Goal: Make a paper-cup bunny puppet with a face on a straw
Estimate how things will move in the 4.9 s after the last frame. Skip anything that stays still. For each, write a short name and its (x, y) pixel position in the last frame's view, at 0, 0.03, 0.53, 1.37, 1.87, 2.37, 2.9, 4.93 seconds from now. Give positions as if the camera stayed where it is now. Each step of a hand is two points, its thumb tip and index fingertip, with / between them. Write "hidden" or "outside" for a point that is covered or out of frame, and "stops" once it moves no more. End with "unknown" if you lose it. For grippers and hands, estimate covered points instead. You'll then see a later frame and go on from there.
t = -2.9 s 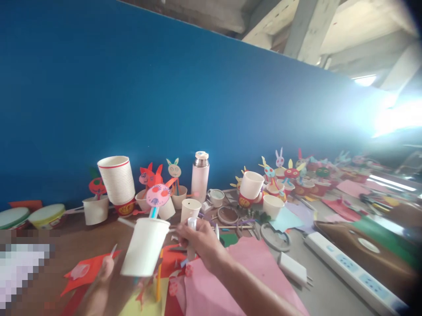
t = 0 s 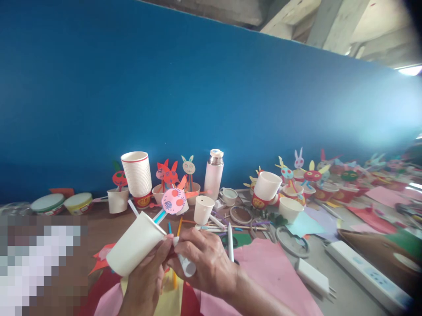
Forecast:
paper-cup bunny puppet with pink face on a straw: (136, 244) (136, 244) (134, 239) (132, 240) (134, 244) (133, 243) (121, 236) (121, 233)
white glue stick: (185, 259) (185, 259) (192, 255) (192, 254) (186, 259) (185, 256) (181, 239) (157, 268)
left hand: (179, 240)/(173, 238) (179, 240)/(173, 238) (171, 236)/(169, 232) (169, 236)/(168, 233) (171, 238)/(171, 236) (170, 238)/(168, 235) (158, 230)/(160, 229) (161, 230)/(163, 233)
right hand: (175, 264)/(174, 254) (175, 264)/(174, 254) (178, 257)/(179, 250) (180, 254)/(181, 249) (178, 257)/(177, 254) (175, 258)/(173, 253) (182, 240)/(177, 231) (206, 247)/(198, 252)

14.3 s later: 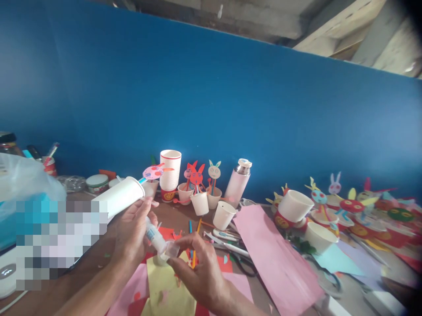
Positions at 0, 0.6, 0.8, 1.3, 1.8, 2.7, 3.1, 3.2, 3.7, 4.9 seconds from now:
paper-cup bunny puppet with pink face on a straw: (119, 198) (117, 198) (118, 199) (123, 200) (130, 204) (132, 209) (138, 208) (137, 207) (130, 215) (120, 209)
white glue stick: (156, 238) (155, 239) (155, 240) (161, 241) (165, 245) (225, 249) (225, 253) (220, 252) stops
clear glue stick cap: (172, 250) (168, 251) (169, 249) (170, 248) (170, 252) (219, 239) (215, 245) hidden hidden (202, 241)
small purple roll: (205, 261) (205, 261) (205, 261) (205, 261) (205, 261) (205, 261) (205, 261) (205, 261) hidden (226, 216)
left hand: (155, 199)/(155, 203) (153, 198)/(155, 204) (154, 199)/(156, 205) (158, 203)/(159, 210) (161, 210)/(162, 215) (164, 210)/(166, 209) (169, 214)/(168, 211) (168, 213)/(167, 210) (168, 214)/(167, 210) (164, 207)/(162, 206)
right hand: (171, 261)/(173, 253) (167, 261)/(170, 253) (168, 258)/(172, 250) (170, 257)/(173, 249) (169, 262)/(171, 254) (221, 232)/(218, 233) (217, 234)/(214, 236) (214, 238)/(211, 243) (200, 258)/(200, 257) (232, 217)/(228, 221)

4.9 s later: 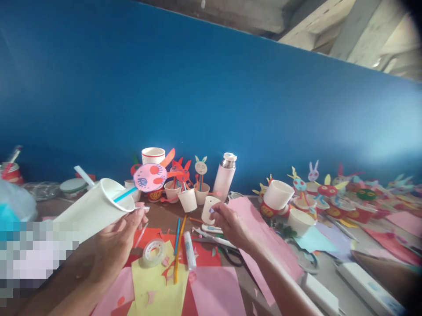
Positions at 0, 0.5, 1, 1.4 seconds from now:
paper-cup bunny puppet with pink face on a straw: (91, 215) (102, 214) (116, 214) (125, 219)
black-handled scissors: (222, 245) (222, 245) (217, 241) (187, 238)
left hand: (143, 208)/(143, 207) (149, 211)/(148, 210) (153, 215)/(151, 213) (162, 220)/(163, 224)
right hand: (217, 212)/(214, 216) (223, 223)/(222, 229) (224, 238)/(219, 237) (192, 241)/(189, 239)

